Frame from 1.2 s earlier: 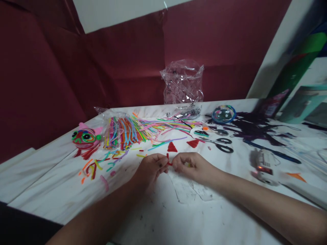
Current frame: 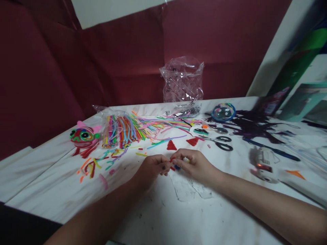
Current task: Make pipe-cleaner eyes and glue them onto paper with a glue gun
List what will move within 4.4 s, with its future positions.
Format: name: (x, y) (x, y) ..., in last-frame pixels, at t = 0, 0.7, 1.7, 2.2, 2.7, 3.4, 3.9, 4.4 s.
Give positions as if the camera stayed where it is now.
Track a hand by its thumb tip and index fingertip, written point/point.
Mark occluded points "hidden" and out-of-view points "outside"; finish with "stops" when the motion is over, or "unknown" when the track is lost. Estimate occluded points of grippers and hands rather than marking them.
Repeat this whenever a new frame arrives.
left hand: (171, 165)/(169, 170) (174, 165)/(169, 172) (170, 165)/(166, 171) (167, 163)/(167, 168) (167, 164)/(171, 165) (173, 167)/(175, 166) (174, 169)/(177, 163) (175, 168)/(178, 166)
right hand: (173, 159)/(173, 164) (175, 161)/(174, 168) (173, 158)/(172, 163) (179, 148)/(175, 149) (193, 190)/(190, 197) (189, 191)/(187, 192) (191, 191)/(185, 189) (191, 189)/(185, 189)

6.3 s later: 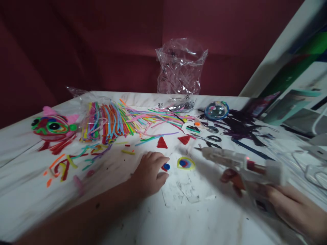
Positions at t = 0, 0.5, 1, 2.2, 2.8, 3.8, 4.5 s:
white hot glue gun: (248, 171) (202, 164) (199, 166) (194, 167) (189, 167) stops
left hand: (165, 173)/(169, 162) (157, 168)/(164, 167) (157, 168)/(166, 164) (156, 170)/(157, 170) stops
right hand: (248, 179)/(236, 181) (204, 169)/(194, 182) (202, 171)/(197, 187) (197, 172)/(194, 185) (194, 171)/(193, 186) (194, 172)/(194, 188) (193, 178)/(192, 188)

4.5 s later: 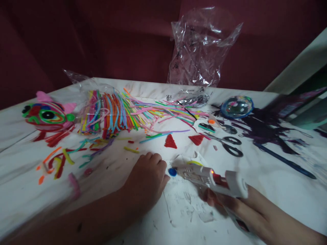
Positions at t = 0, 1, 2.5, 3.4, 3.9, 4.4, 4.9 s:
white hot glue gun: (214, 183) (215, 184) (215, 185) (216, 184) (215, 185) (214, 184) (224, 186)
right hand: (218, 196)/(211, 204) (218, 196)/(210, 204) (217, 196)/(215, 206) (221, 190)/(216, 206) (219, 193)/(210, 201) (220, 192)/(212, 203) (225, 198)/(208, 195)

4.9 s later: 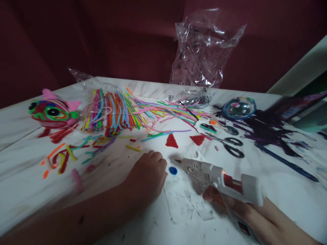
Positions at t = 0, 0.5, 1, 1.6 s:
white hot glue gun: (225, 185) (215, 184) stops
right hand: (225, 196)/(209, 193) (220, 191)/(210, 202) (217, 194)/(212, 204) (216, 194)/(212, 204)

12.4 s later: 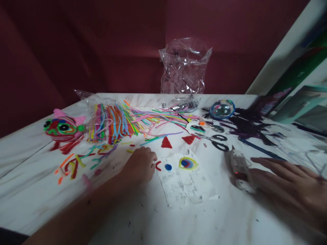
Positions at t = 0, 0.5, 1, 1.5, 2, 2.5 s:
short red pipe-cleaner piece: (157, 166) (162, 166) (165, 166) stops
left hand: (151, 165)/(154, 165) (158, 167)/(161, 168) (163, 169)/(165, 166) (163, 168)/(167, 166) stops
right hand: (257, 180)/(247, 175) (184, 195)/(177, 181) stops

